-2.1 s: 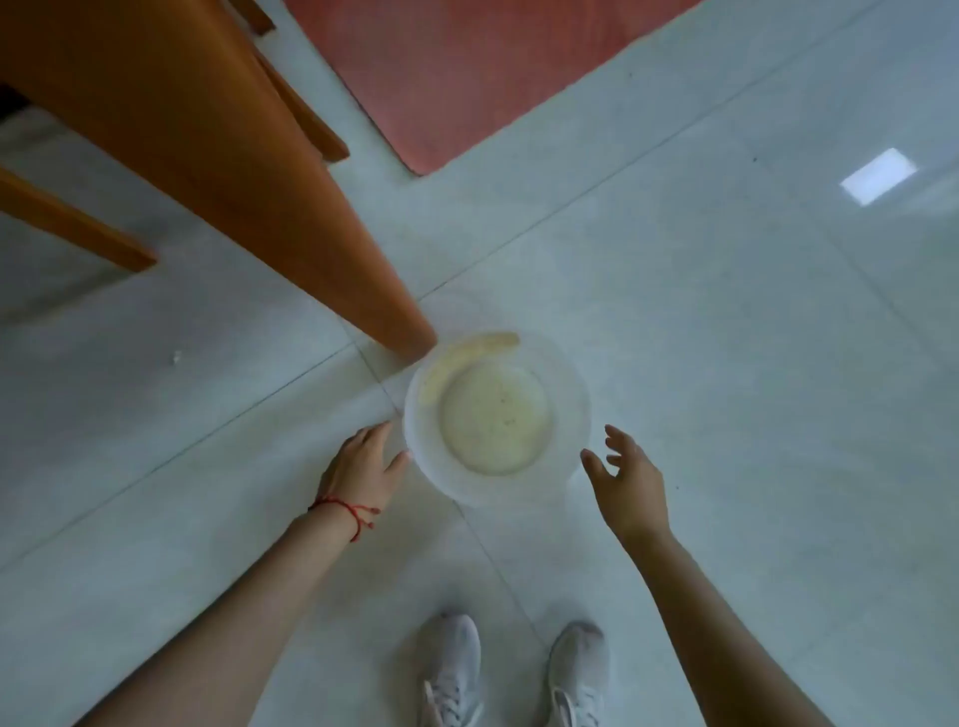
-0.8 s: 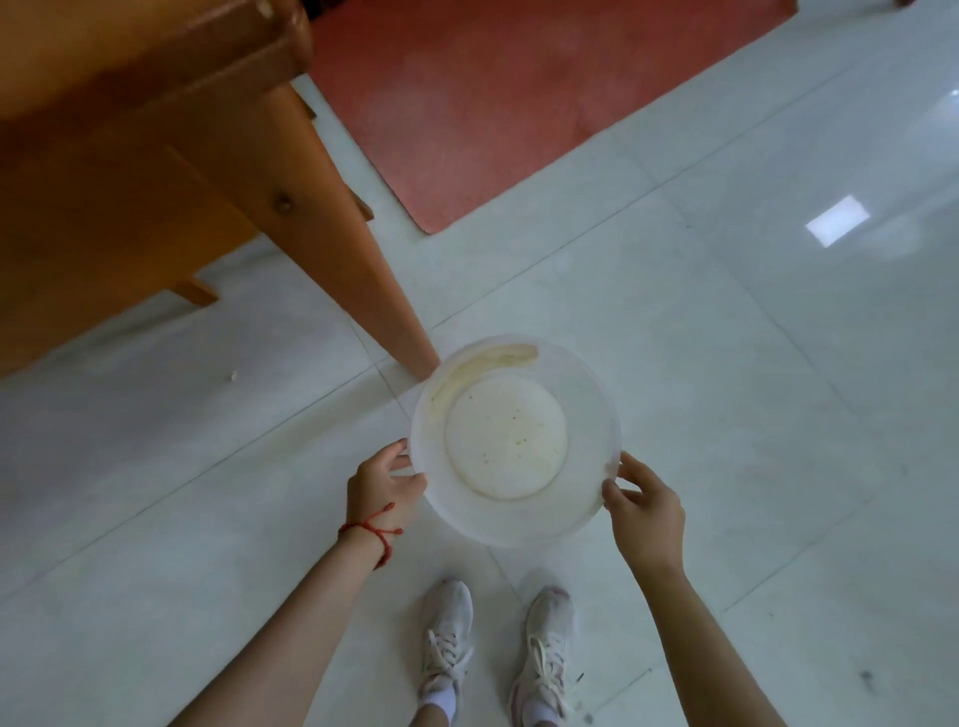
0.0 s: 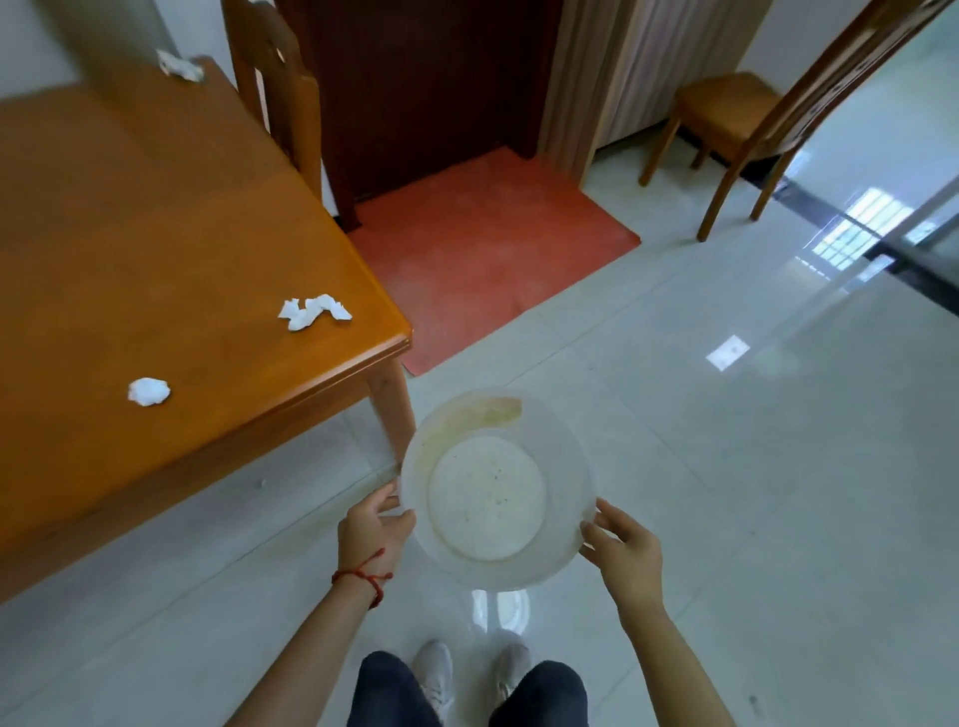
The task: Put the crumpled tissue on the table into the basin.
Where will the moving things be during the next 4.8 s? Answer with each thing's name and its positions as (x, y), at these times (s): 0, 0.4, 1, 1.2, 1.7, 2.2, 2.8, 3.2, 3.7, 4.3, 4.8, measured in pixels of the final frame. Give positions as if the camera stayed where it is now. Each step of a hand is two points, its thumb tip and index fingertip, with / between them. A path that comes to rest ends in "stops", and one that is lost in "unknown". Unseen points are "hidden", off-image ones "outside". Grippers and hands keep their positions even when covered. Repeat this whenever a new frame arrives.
translucent plastic basin: (498, 489) (476, 497) (451, 552) (405, 592) (282, 594) (226, 580) (198, 567) (216, 561) (229, 572) (326, 532) (362, 489)
small crumpled tissue ball: (148, 391) (148, 391) (148, 391) (148, 391) (148, 391) (148, 391) (148, 391) (153, 410) (199, 522) (332, 503) (355, 457)
left hand: (420, 510)/(401, 481) (390, 536)/(370, 503) (394, 657)/(351, 624) (353, 712)/(309, 677) (217, 719)/(176, 700) (157, 685)/(134, 671) (148, 672)/(133, 669) (169, 679)/(145, 665) (162, 669)/(153, 651) (253, 625)/(230, 611) (327, 581)/(301, 577)
right hand: (584, 527)/(587, 496) (575, 525)/(579, 498) (555, 534)/(553, 497) (513, 553)/(501, 517) (384, 541)/(379, 509) (304, 492)/(311, 472) (131, 395)/(121, 368) (150, 407)/(136, 413) (186, 541)/(174, 509) (334, 437)/(340, 405) (356, 338)/(351, 316)

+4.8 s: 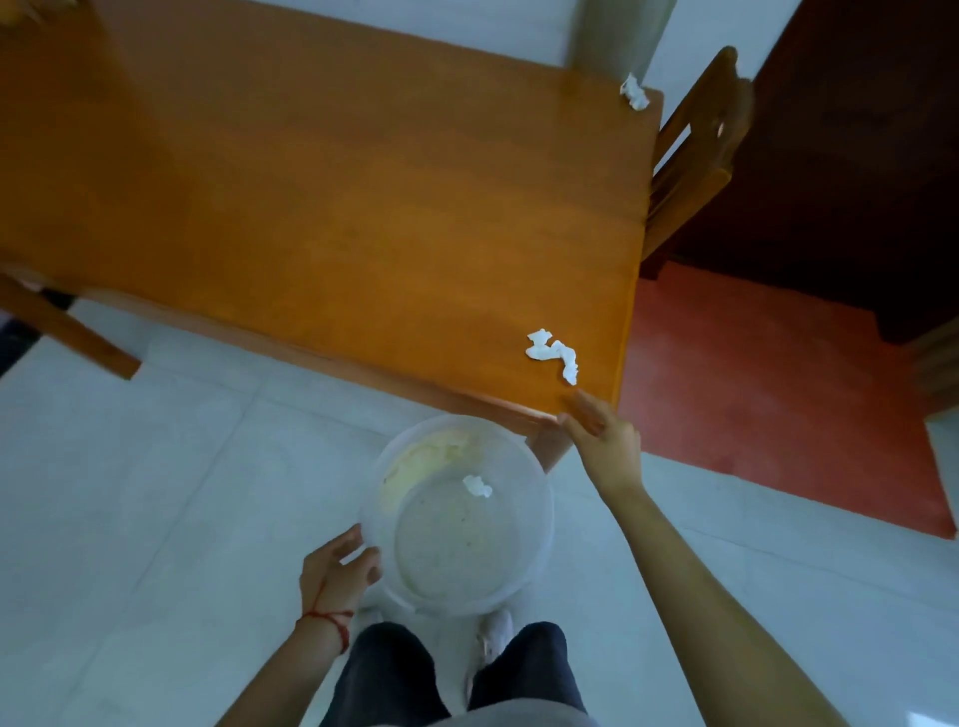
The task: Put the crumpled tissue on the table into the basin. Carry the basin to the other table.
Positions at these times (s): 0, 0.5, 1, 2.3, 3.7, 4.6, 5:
translucent plastic basin: (458, 516) (472, 504) (477, 506) (578, 668) (897, 596) (928, 349) (882, 259)
small crumpled tissue ball: (477, 486) (487, 470) (493, 473) (620, 655) (935, 589) (949, 336) (898, 248)
long twisted white tissue: (554, 352) (547, 349) (537, 383) (567, 676) (882, 606) (919, 363) (875, 272)
left hand: (382, 553)/(373, 527) (398, 549)/(385, 522) (406, 549)/(395, 520) (483, 630)/(496, 581) (799, 545)/(819, 526) (861, 347)/(845, 328) (826, 258)/(802, 244)
right hand: (559, 413)/(573, 391) (541, 364)/(548, 333) (539, 394)/(540, 378) outside/(708, 722) outside outside (958, 262)/(954, 250)

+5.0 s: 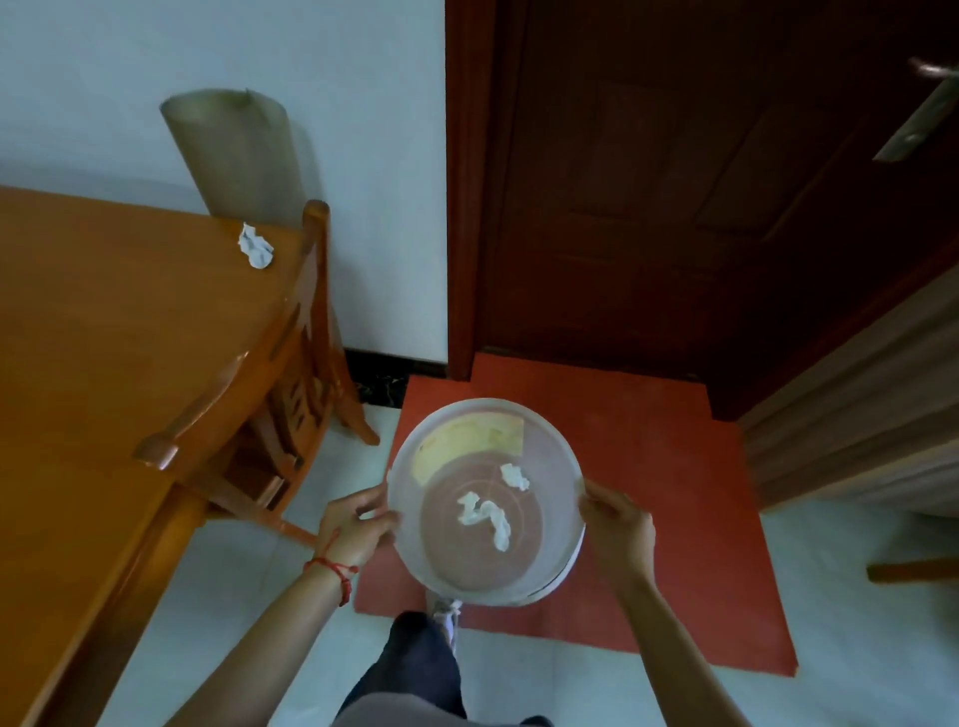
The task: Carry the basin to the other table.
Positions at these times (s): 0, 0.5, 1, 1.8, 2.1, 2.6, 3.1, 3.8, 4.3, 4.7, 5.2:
translucent plastic basin: (485, 502) (479, 351) (486, 280) (416, 256) (404, 255) (397, 249) (396, 246) (396, 245) (397, 252) (407, 259) (434, 282)
small crumpled tissue ball: (514, 477) (500, 330) (492, 258) (412, 237) (396, 239) (387, 234) (379, 234) (377, 234) (381, 237) hidden hidden
long twisted white tissue: (487, 516) (482, 361) (490, 286) (420, 261) (409, 262) (403, 254) (397, 252) (394, 253) (399, 256) (415, 261) (441, 282)
crumpled white tissue wad: (255, 246) (255, 246) (255, 246) (255, 246) (255, 246) (255, 246) (255, 246) (271, 247) (345, 218) (402, 248) (425, 270)
left hand: (403, 515)/(395, 480) (413, 368)/(403, 351) (439, 316)/(423, 308) (388, 289)/(369, 295) (385, 289)/(364, 298) (388, 283)/(370, 293) (388, 278)/(369, 294) (388, 280)/(369, 293) (391, 285)/(371, 299) (410, 294)/(390, 309) (452, 326)/(431, 342)
right hand: (580, 500)/(578, 478) (556, 341)/(552, 326) (537, 249)/(529, 241) (452, 218)/(443, 215) (434, 220)/(423, 218) (407, 209)/(398, 208) (272, 204)/(251, 197) (275, 241)/(257, 243) (352, 216)/(334, 213) (397, 215)/(375, 207) (424, 234)/(405, 237)

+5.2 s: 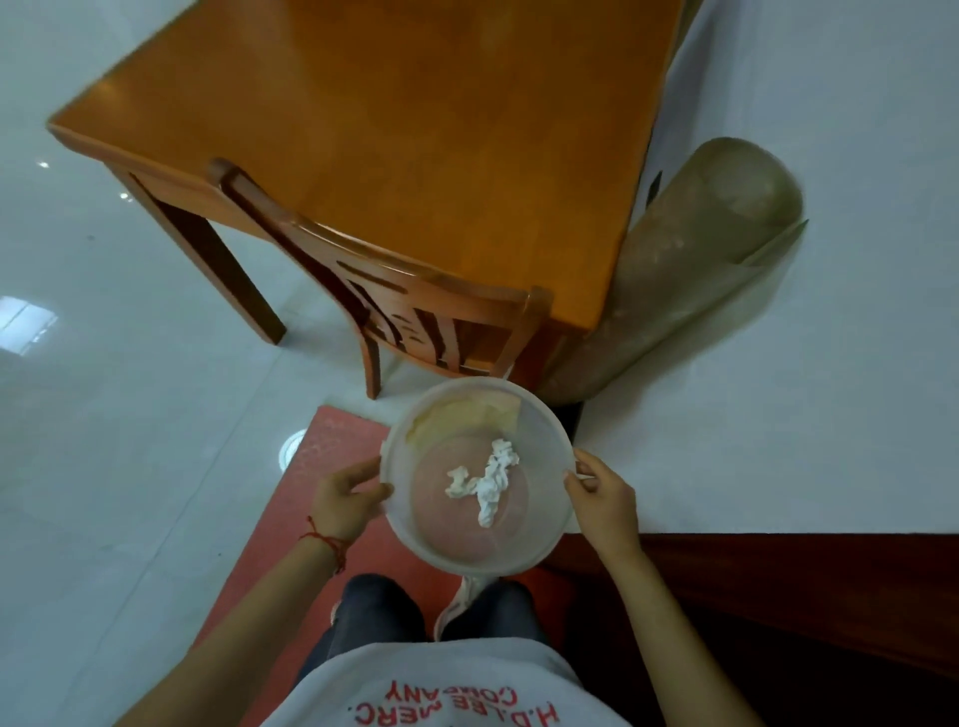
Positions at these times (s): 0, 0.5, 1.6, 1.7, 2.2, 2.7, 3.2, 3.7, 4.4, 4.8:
translucent plastic basin: (478, 477) (289, 492) outside outside outside outside outside outside outside outside
long twisted white tissue: (477, 489) (290, 504) outside outside outside outside outside outside outside outside
crumpled white tissue wad: (499, 466) (309, 469) outside outside outside outside outside outside outside outside
left hand: (389, 489)/(385, 459) (186, 536)/(185, 500) outside outside outside outside outside outside outside outside
right hand: (568, 473)/(569, 446) (385, 464)/(383, 432) outside outside outside outside outside outside outside outside

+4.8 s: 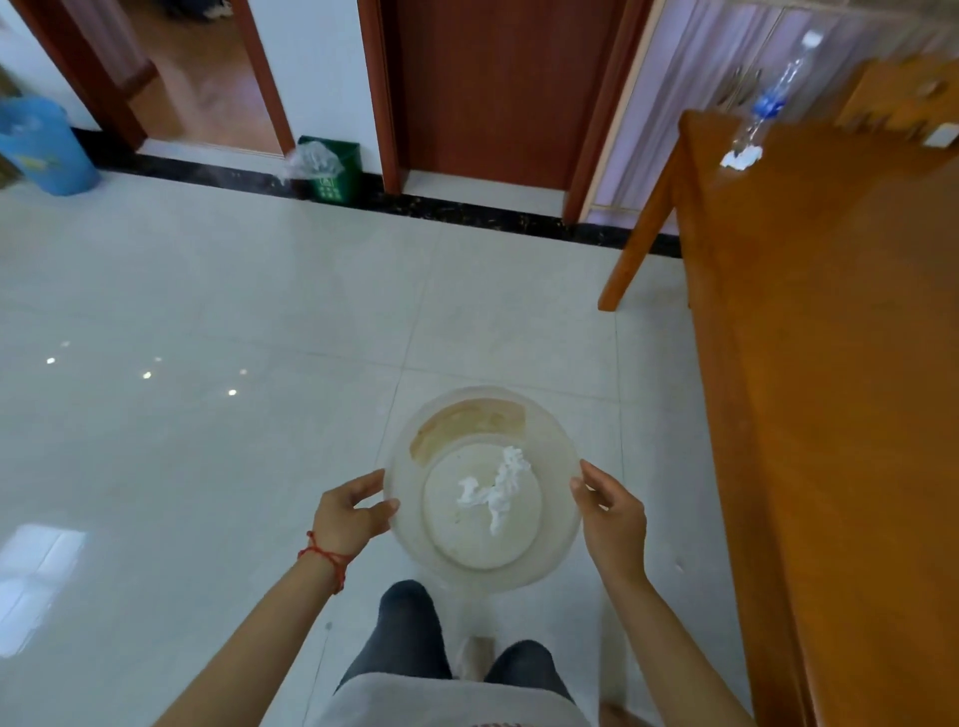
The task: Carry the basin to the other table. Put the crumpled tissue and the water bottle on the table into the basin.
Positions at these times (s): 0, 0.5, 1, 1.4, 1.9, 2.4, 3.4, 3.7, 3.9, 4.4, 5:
translucent plastic basin: (482, 489) (488, 312) (518, 218) (557, 159) (589, 126) (623, 125) (634, 149) (631, 149) (629, 149) (631, 149) (637, 143)
long twisted white tissue: (482, 499) (483, 319) (513, 224) (552, 162) (585, 129) (617, 127) (626, 150) (624, 151) (624, 151) (624, 150) (631, 146)
crumpled white tissue wad: (508, 474) (504, 305) (533, 212) (570, 152) (602, 126) (634, 129) (641, 152) (641, 154) (640, 153) (640, 152) (647, 146)
crumpled white tissue: (740, 156) (740, 156) (740, 156) (740, 156) (740, 156) (740, 156) (740, 156) (740, 156) (734, 163) (690, 127) (650, 138)
left hand: (399, 500)/(388, 472) (421, 307)/(419, 295) (464, 211)/(462, 206) (509, 151)/(506, 148) (549, 112)/(550, 113) (598, 104)/(606, 108) (611, 119)/(620, 123) (607, 119)/(613, 122) stops
right hand: (575, 479)/(579, 459) (558, 314)/(567, 308) (575, 221)/(581, 219) (607, 160)/(612, 160) (633, 133)/(636, 135) (652, 143)/(660, 148) (723, 145)/(736, 154) (728, 144)/(753, 148) (727, 155)/(741, 156) (687, 122)/(695, 122) (741, 84)/(769, 98)

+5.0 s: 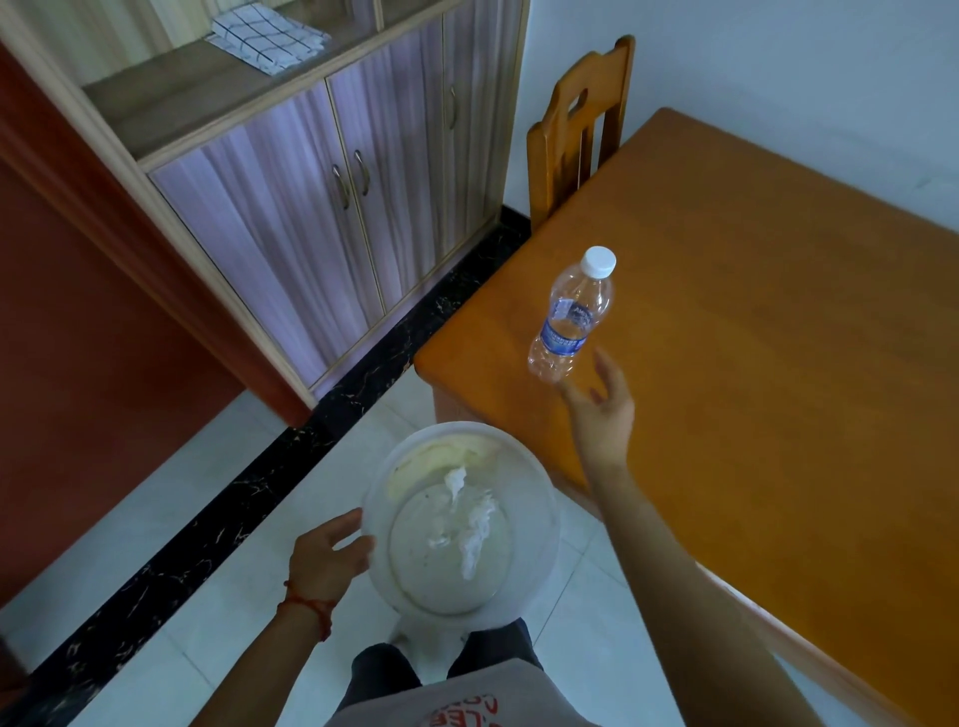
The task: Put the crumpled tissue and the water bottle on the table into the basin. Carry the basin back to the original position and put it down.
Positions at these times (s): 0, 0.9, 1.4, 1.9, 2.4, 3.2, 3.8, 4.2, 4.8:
translucent plastic basin: (462, 525) (452, 524) (457, 533) (461, 544) (453, 595) outside outside outside outside
clear water bottle with blue label: (569, 319) (487, 391) (449, 527) (453, 544) (450, 587) outside outside outside outside
left hand: (375, 539)/(367, 509) (365, 541)/(357, 509) (370, 544)/(362, 513) (369, 553)/(369, 519) (369, 565)/(385, 528) outside/(543, 677) outside outside outside
right hand: (551, 371)/(592, 347) (480, 373)/(509, 339) (433, 479)/(460, 461) (538, 512)/(563, 479) (553, 639)/(558, 609) outside outside outside outside

